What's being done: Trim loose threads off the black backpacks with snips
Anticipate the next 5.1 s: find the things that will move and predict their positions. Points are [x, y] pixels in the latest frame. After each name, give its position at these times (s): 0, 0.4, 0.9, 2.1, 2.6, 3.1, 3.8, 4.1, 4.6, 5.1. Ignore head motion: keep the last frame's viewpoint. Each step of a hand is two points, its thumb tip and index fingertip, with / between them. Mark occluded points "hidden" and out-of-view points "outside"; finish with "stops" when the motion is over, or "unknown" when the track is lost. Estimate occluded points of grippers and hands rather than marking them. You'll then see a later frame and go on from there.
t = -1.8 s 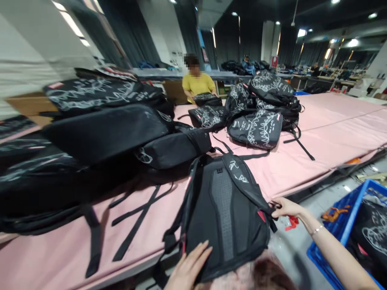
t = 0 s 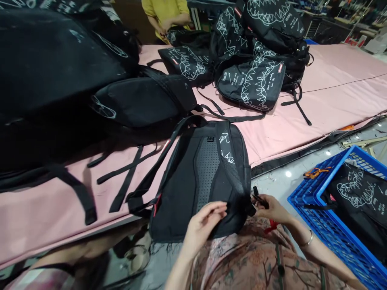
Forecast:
thread snips with red ribbon: [261, 201] [245, 199] [240, 202] [239, 197] [249, 203] [237, 209] [240, 194] [236, 196] [243, 205] [239, 200]
left hand: [219, 213]/[225, 208] [228, 212]/[228, 199] [225, 202]/[228, 204] [225, 204]/[222, 206] [195, 195]/[214, 208] [225, 186]/[218, 196] [221, 192]/[213, 197] [222, 192]/[214, 198] [217, 189]/[212, 195] [215, 190]/[211, 195]
right hand: [253, 214]/[251, 205] [232, 222]/[236, 207] [227, 219]/[234, 209] [242, 197]/[242, 199] [237, 214]/[238, 197] [237, 209]/[236, 210] [240, 194]/[237, 193] [237, 199]/[234, 196] [237, 213]/[239, 201] [235, 208]/[232, 199]

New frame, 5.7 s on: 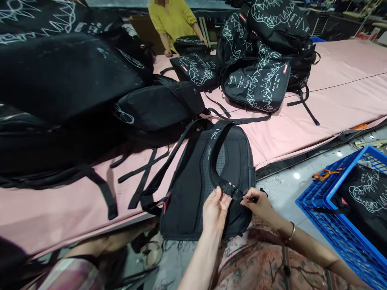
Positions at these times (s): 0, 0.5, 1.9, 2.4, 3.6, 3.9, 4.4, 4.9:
thread snips with red ribbon: [250, 199] [249, 192] [249, 199] [264, 190] [252, 193] stops
left hand: [222, 187]/[221, 189] [225, 193]/[220, 186] [233, 191]/[235, 200] [242, 198]/[240, 194] [239, 194]/[238, 194] stops
right hand: [243, 199]/[246, 202] [239, 199]/[243, 200] [244, 197]/[243, 200] [256, 191]/[256, 187] [256, 196]/[252, 191] stops

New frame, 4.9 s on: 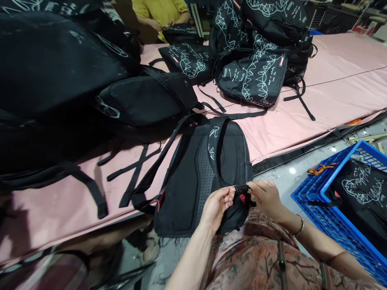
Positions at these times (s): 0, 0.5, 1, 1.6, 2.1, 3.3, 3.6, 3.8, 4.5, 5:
left hand: [231, 190]/[235, 190] [233, 189]/[236, 190] [239, 199]/[239, 202] [237, 198]/[236, 202] [231, 195]/[230, 202] stops
right hand: [250, 190]/[247, 186] [251, 190]/[247, 187] [240, 196]/[239, 190] [241, 192]/[241, 195] [243, 188]/[244, 191] [242, 196]/[245, 195] stops

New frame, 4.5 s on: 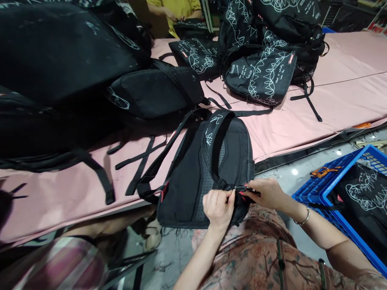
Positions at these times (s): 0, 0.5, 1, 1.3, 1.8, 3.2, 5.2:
black backpack with white scribbles: [207, 170] [207, 170] [207, 171] [208, 171] [208, 171] [207, 171] [193, 169]
thread snips with red ribbon: [251, 191] [250, 192] [252, 182] [242, 192] [247, 194] [252, 195] [236, 197]
left hand: [232, 191]/[230, 197] [232, 192]/[230, 197] [230, 190]/[226, 191] [229, 189]/[227, 192] [232, 188]/[228, 195] [234, 193]/[234, 192] [193, 182]/[199, 176]
right hand: [244, 194]/[248, 192] [243, 195]/[246, 193] [245, 184]/[249, 186] [236, 198]/[237, 188] [241, 199]/[242, 193] [244, 197]/[244, 197] [228, 203]/[232, 202]

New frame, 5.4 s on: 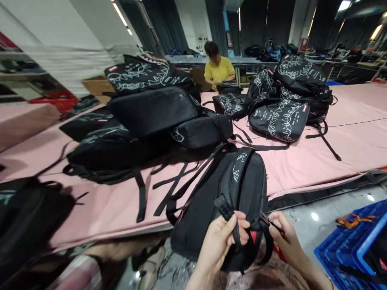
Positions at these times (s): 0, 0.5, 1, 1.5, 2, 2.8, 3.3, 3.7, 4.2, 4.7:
black backpack with white scribbles: [223, 205] [223, 204] [222, 205] [223, 204] [220, 205] [223, 204] [222, 205] [222, 207] [225, 216] [237, 211]
thread snips with red ribbon: [273, 226] [256, 224] [260, 224] [255, 202] [256, 221] [256, 224] [257, 224] [255, 226] [279, 191] [279, 174]
left hand: [240, 215]/[243, 215] [249, 226]/[248, 232] [243, 230]/[246, 236] [246, 233]/[245, 227] [235, 229]/[235, 225] [238, 231]/[238, 228] [238, 231]/[239, 228] [238, 232]/[239, 228] [179, 224]/[177, 220] [201, 239]/[198, 245]
right hand: [268, 228]/[267, 224] [250, 230]/[250, 224] [256, 226]/[256, 223] [245, 210]/[252, 211] [255, 228]/[252, 219] [255, 231]/[253, 227] [257, 231]/[254, 226] [255, 233]/[253, 230] [278, 189]/[275, 192] [278, 174]/[277, 176]

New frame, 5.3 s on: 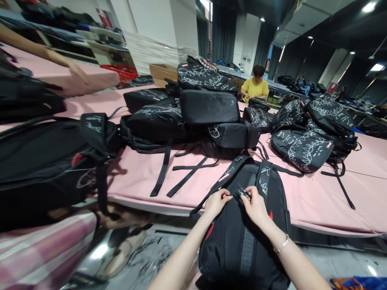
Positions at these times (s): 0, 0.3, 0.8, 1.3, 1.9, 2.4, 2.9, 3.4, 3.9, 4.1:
black backpack with white scribbles: [248, 227] [248, 227] [246, 227] [247, 226] [248, 223] [249, 210] [261, 185] [249, 170] [261, 173] [267, 171]
thread snips with red ribbon: [244, 195] [240, 199] [232, 198] [236, 199] [237, 199] [293, 205] [314, 196] [279, 220] [291, 222] [300, 220]
right hand: [244, 197]/[245, 193] [239, 200]/[239, 199] [233, 199]/[234, 198] [237, 200]/[238, 198] [239, 201]/[239, 199] [295, 199]/[289, 204] [315, 200]/[308, 195] [279, 228]/[278, 214] [291, 227]/[286, 212] [299, 221]/[292, 214]

